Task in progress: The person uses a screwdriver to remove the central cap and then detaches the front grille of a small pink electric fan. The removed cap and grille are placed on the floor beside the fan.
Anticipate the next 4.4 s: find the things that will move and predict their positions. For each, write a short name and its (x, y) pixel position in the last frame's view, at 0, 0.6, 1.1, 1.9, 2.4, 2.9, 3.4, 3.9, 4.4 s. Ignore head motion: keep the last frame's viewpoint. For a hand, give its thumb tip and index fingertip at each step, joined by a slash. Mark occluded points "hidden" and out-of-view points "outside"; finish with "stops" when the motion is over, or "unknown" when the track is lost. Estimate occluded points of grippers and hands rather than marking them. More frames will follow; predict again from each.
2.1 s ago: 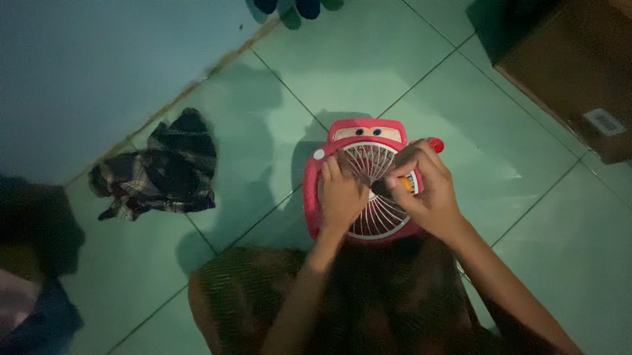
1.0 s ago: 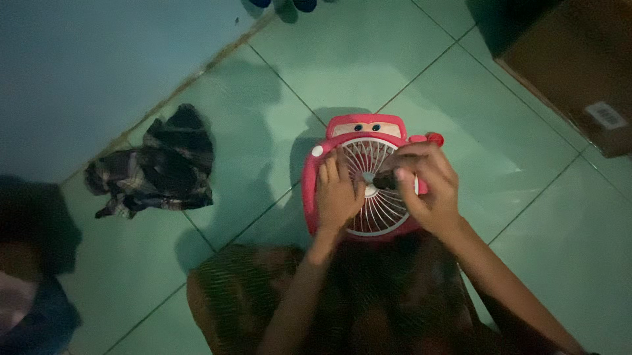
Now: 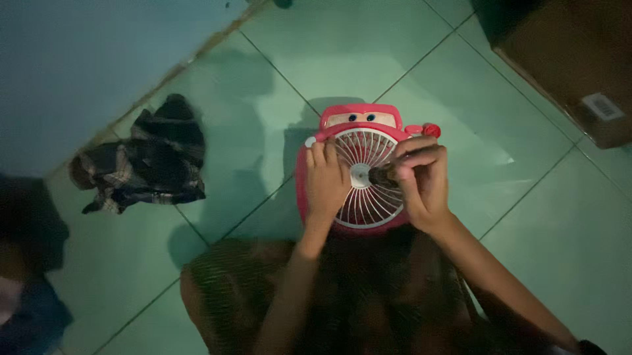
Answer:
black screwdriver with orange end: (387, 175) (386, 173) (375, 177) (365, 181) (365, 178) (371, 172) (385, 185) (374, 174) (377, 179)
pink car-shaped electric fan: (359, 171) (359, 172) (358, 174) (361, 180) (362, 180) (359, 174) (359, 171) (359, 185) (355, 186)
left hand: (342, 162)/(330, 138) (317, 150)/(304, 133) (313, 158)/(304, 138) (314, 159)/(309, 142) (316, 160)/(294, 134) (311, 163)/(309, 133) (314, 156)/(304, 142) (350, 184)/(324, 153) (341, 185)/(326, 154)
right hand: (399, 166)/(409, 159) (396, 166)/(389, 167) (368, 171)/(391, 156) (358, 170)/(362, 167) (356, 167)/(380, 151) (391, 148)/(376, 155) (394, 167)/(406, 164) (386, 166)/(380, 153) (378, 181)/(406, 158)

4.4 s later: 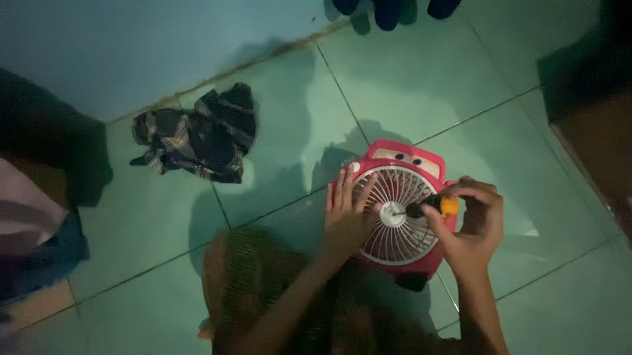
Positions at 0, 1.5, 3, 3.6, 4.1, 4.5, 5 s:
black screwdriver with orange end: (428, 207) (418, 196) (420, 201) (403, 213) (419, 202) (424, 207) (424, 198)
left hand: (380, 206)/(373, 175) (375, 199)/(367, 173) (374, 202)/(360, 174) (375, 200)/(356, 177) (375, 204)/(372, 179) (375, 203)/(370, 176) (377, 204)/(368, 175)
right hand: (428, 209)/(458, 194) (419, 178)/(421, 178) (422, 203)/(434, 185) (414, 211)/(409, 225) (447, 177)/(458, 183) (432, 192)/(456, 192) (440, 198)/(446, 186)

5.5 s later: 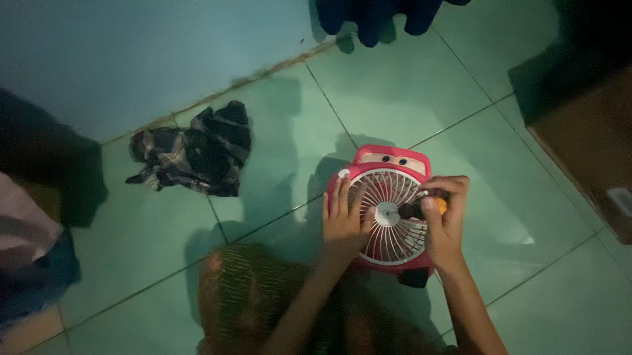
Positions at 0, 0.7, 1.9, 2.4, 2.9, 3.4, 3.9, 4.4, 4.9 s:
black screwdriver with orange end: (417, 209) (413, 217) (414, 216) (416, 220) (419, 219) (417, 221) (424, 221) (413, 221) (421, 225)
right hand: (426, 199)/(430, 189) (419, 205)/(422, 212) (426, 218)/(443, 209) (427, 221)/(425, 227) (428, 224)/(449, 217) (444, 222)/(432, 228) (431, 220)/(456, 218) (447, 227)/(422, 226) (431, 218)/(450, 211)

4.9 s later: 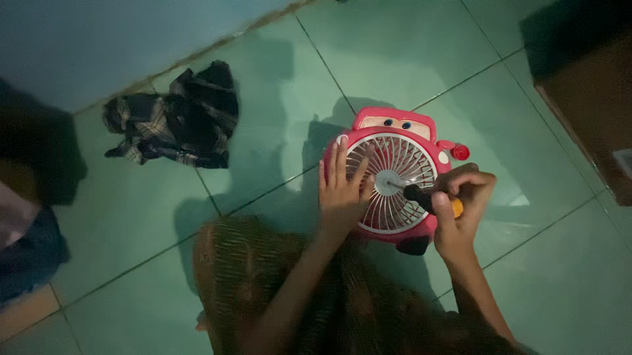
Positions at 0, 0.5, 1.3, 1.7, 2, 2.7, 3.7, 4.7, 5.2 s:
black screwdriver with orange end: (426, 199) (415, 193) (428, 182) (414, 191) (417, 200) (417, 202) (416, 207) (414, 179) (426, 176)
right hand: (436, 192)/(457, 183) (428, 201)/(424, 187) (441, 190)/(443, 172) (422, 191)/(421, 187) (417, 205)/(450, 195) (424, 211)/(425, 206) (412, 216)/(454, 208) (396, 178)/(426, 162) (428, 177)/(434, 160)

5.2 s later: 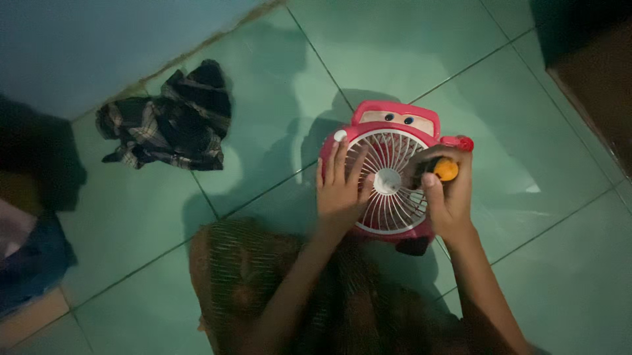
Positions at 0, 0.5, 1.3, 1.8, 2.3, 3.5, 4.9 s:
black screwdriver with orange end: (428, 173) (438, 166) (435, 175) (430, 176) (426, 175) (429, 172) (429, 157)
left hand: (370, 176)/(362, 147) (370, 177)/(361, 147) (388, 204)/(387, 178) (387, 191)/(382, 171) (393, 189)/(385, 172) (395, 188)/(387, 171) (388, 193)/(386, 177)
right hand: (429, 174)/(437, 155) (451, 167)/(449, 150) (429, 181)/(454, 159) (416, 179)/(445, 158) (412, 177)/(436, 155) (414, 175)/(434, 152) (446, 156)/(443, 132)

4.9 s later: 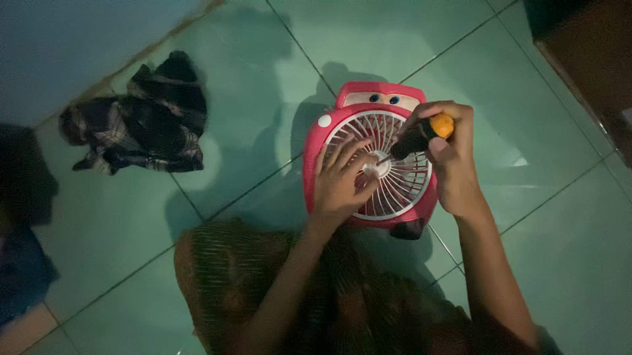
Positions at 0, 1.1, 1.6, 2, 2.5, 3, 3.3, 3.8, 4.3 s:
black screwdriver with orange end: (417, 139) (411, 161) (401, 150) (408, 154) (398, 159) (420, 153) (411, 157) (405, 155) (411, 164)
right hand: (434, 136)/(430, 111) (397, 165)/(412, 151) (410, 153)/(410, 135) (403, 147)/(409, 140) (390, 169)/(415, 143) (457, 142)/(429, 154) (406, 155)/(411, 137) (424, 161)/(415, 150) (414, 162)/(429, 141)

